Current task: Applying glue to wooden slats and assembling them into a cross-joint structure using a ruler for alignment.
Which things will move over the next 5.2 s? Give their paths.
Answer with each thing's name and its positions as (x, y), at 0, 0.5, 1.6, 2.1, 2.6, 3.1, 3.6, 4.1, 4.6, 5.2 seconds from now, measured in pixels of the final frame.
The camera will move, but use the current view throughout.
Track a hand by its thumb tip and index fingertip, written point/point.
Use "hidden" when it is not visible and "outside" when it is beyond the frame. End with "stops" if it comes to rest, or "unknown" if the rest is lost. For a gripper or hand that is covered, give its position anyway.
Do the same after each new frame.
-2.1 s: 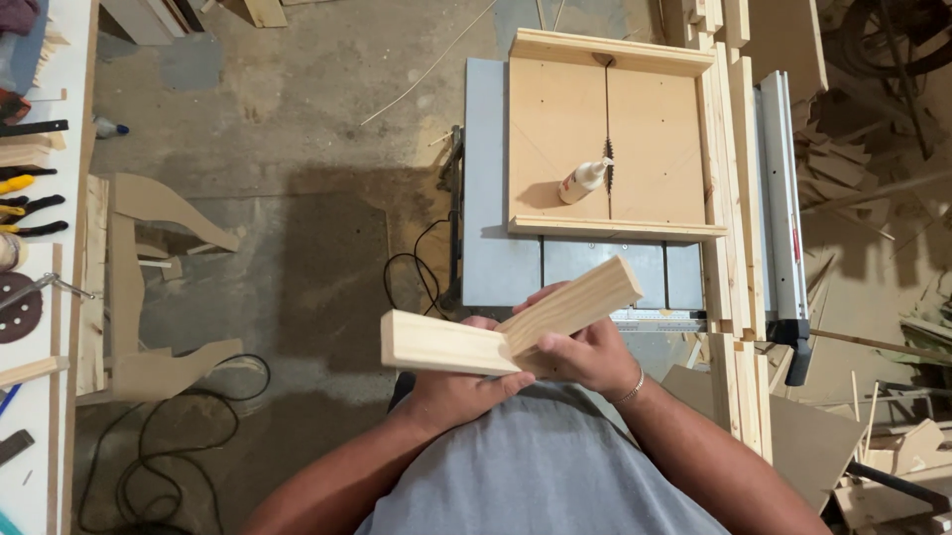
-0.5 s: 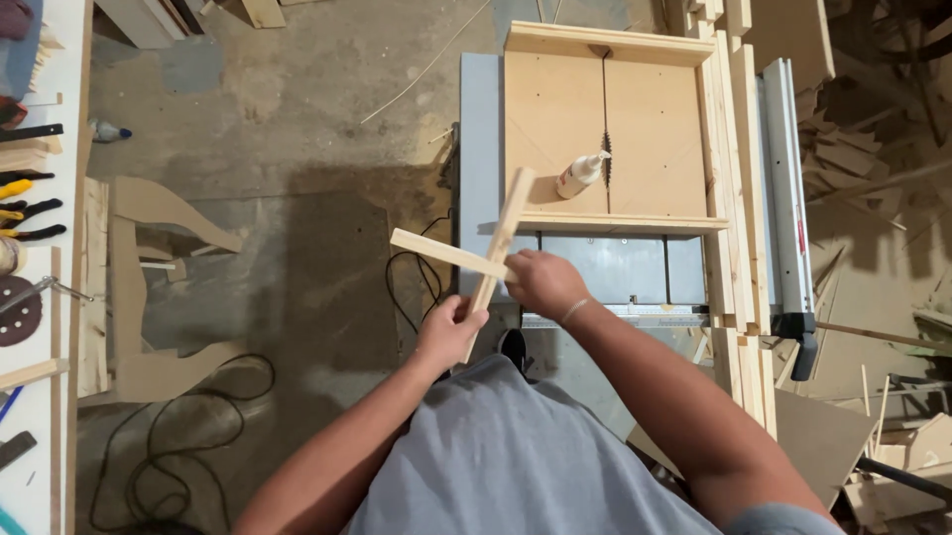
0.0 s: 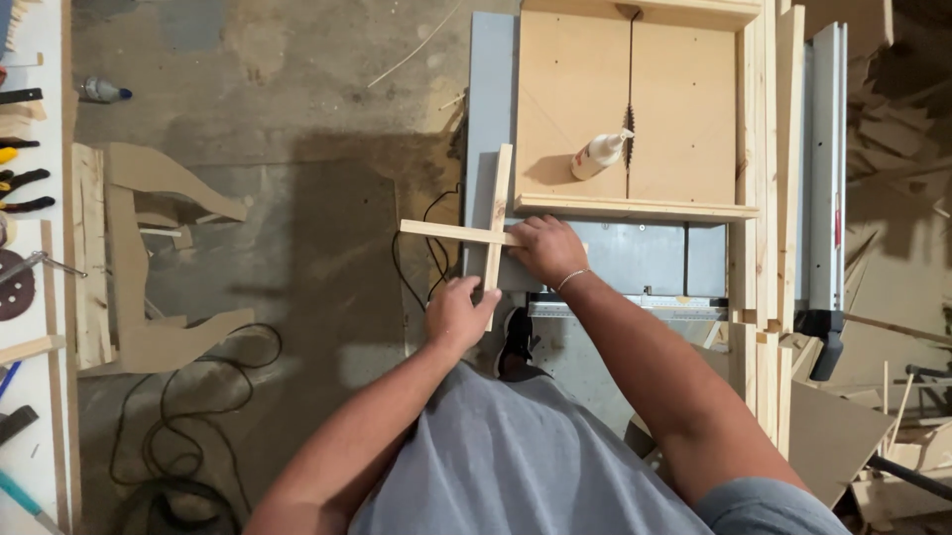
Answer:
left hand: (499, 292)/(478, 280) (507, 275)/(487, 221) (514, 286)/(502, 230) (515, 289)/(507, 233) (498, 273)/(500, 212) (504, 306)/(500, 216) (504, 302)/(499, 213) (503, 303)/(498, 215) (499, 299)/(503, 216) (507, 281)/(510, 215)
right hand: (510, 253)/(512, 233) (506, 248)/(514, 228) (512, 252)/(509, 228) (511, 250)/(508, 225) (524, 248)/(517, 233) (500, 270)/(485, 256) (519, 272)/(499, 258) (517, 267)/(497, 254) (517, 263)/(500, 246) (527, 268)/(517, 255)

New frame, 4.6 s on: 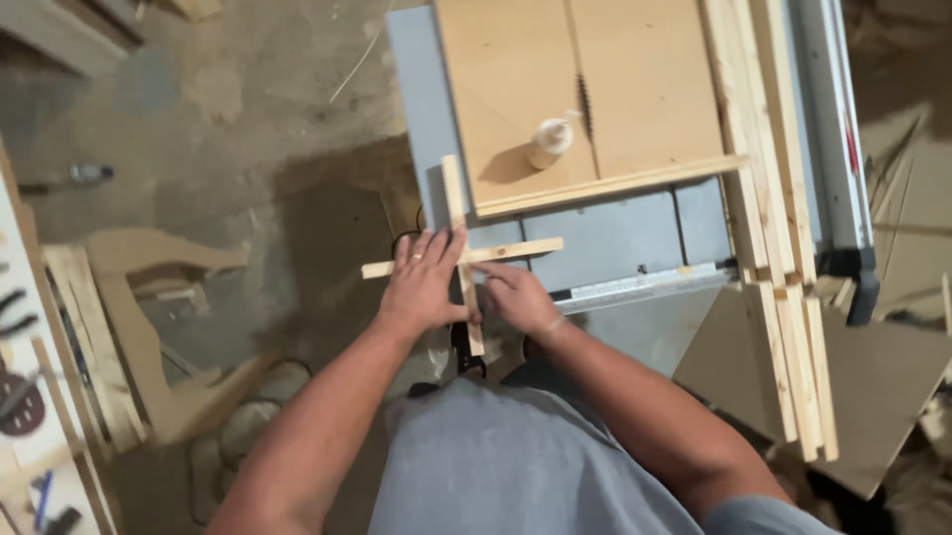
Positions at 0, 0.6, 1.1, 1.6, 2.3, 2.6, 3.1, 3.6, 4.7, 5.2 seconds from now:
left hand: (476, 322)/(461, 233) (480, 301)/(467, 231) (467, 293)/(455, 279) (460, 297)/(461, 268) (463, 298)/(463, 266) (459, 301)/(458, 274) (453, 299)/(461, 270) (452, 296)/(460, 267) (457, 273)/(440, 305) (490, 272)/(429, 236)
right hand: (488, 279)/(467, 263) (500, 281)/(490, 266) (487, 275)/(474, 246) (488, 275)/(477, 249) (485, 276)/(478, 248) (480, 275)/(476, 248) (485, 278)/(476, 249) (487, 277)/(480, 249) (543, 267)/(542, 235) (508, 246)/(493, 245)

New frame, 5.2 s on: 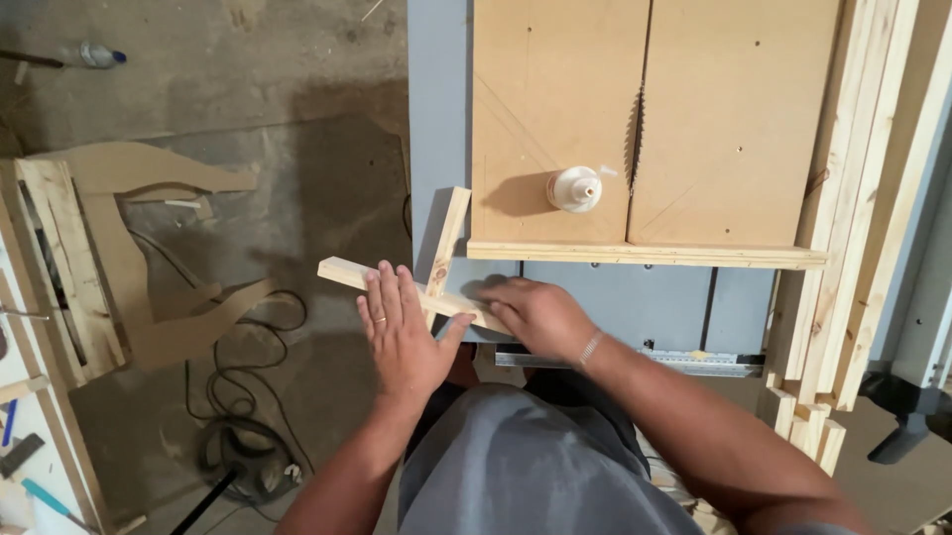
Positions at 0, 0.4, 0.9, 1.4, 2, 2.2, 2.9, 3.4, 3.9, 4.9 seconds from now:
pine slat cross assembly: (431, 299) (431, 300) (428, 300) (431, 296) (429, 297) (428, 298) (436, 294) (405, 316) (421, 366) (431, 297)
left hand: (468, 318)/(403, 269) (469, 324)/(404, 267) (471, 318)/(401, 266) (434, 302)/(406, 268) (439, 302)/(406, 267) (429, 299)/(404, 267) (467, 315)/(406, 267) (406, 353)/(400, 322) (386, 412)/(385, 376) (425, 336)/(436, 262)
right hand: (491, 302)/(476, 292) (461, 293)/(443, 294) (468, 295)/(447, 288) (459, 321)/(443, 293) (465, 328)/(446, 302) (463, 327)/(441, 300) (477, 311)/(471, 280) (451, 333)/(446, 317) (424, 416)/(462, 395) (449, 324)/(457, 288)

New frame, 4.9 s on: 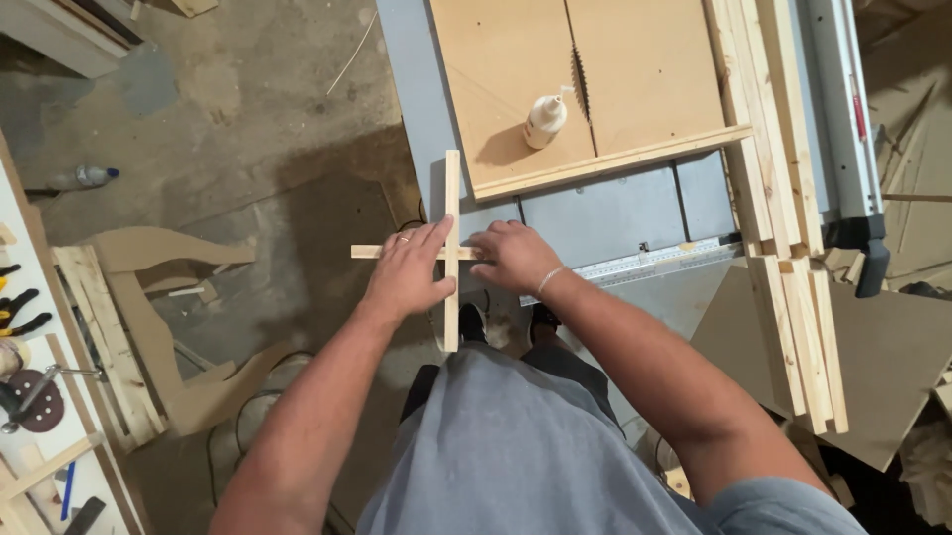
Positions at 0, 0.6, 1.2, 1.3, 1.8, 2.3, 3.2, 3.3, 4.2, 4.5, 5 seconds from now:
pine slat cross assembly: (451, 253) (450, 256) (451, 251) (450, 251) (457, 253) (460, 255) (456, 252) (458, 258) (441, 298) (436, 298) (351, 308)
left hand: (454, 285)/(449, 219) (466, 296)/(450, 220) (467, 296)/(451, 219) (467, 297)/(452, 219) (474, 292)/(458, 217) (479, 291)/(460, 216) (471, 292)/(458, 218) (469, 288)/(459, 218) (433, 278)/(412, 249) (425, 255)/(419, 263) (309, 227)/(374, 225)
right hand: (471, 274)/(470, 245) (470, 268)/(464, 254) (471, 253)/(470, 245) (471, 264)/(466, 249) (493, 274)/(472, 246) (503, 270)/(485, 253) (511, 302)/(475, 263) (496, 294)/(465, 256) (493, 246)/(501, 241) (502, 242)/(505, 254) (427, 331)/(434, 268)

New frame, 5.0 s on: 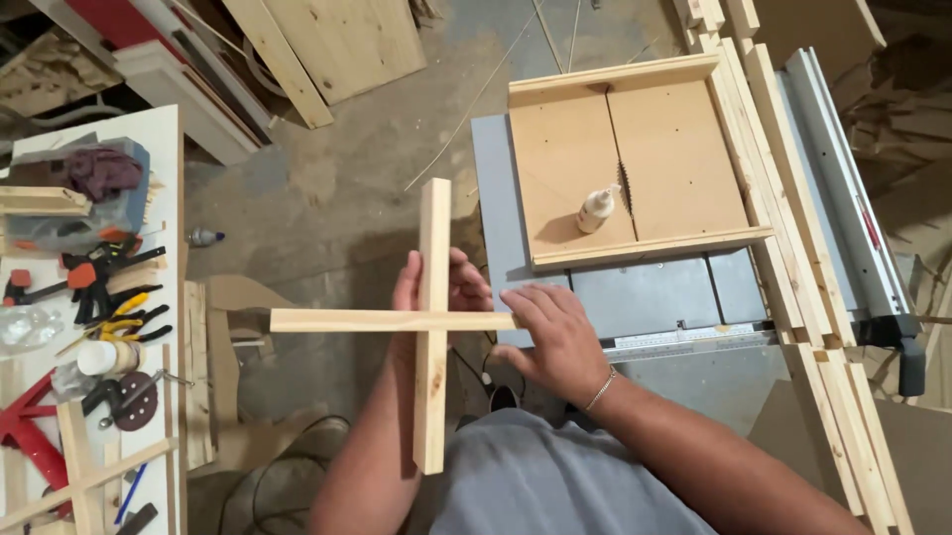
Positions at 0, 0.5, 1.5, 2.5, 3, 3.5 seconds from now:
pine slat cross assembly: (433, 321) (475, 301) (490, 313) (469, 319) (481, 306) (509, 300)
left hand: (412, 255)/(462, 257) (465, 285)/(489, 288) (490, 305)/(497, 321) (466, 337)/(474, 331) (486, 343)/(490, 331) (522, 320)/(510, 308)
right hand: (489, 351)/(502, 297) (520, 330)/(532, 313) (536, 341)/(539, 322) (504, 393)/(479, 387) (601, 380)/(620, 399) (633, 346)/(593, 375)

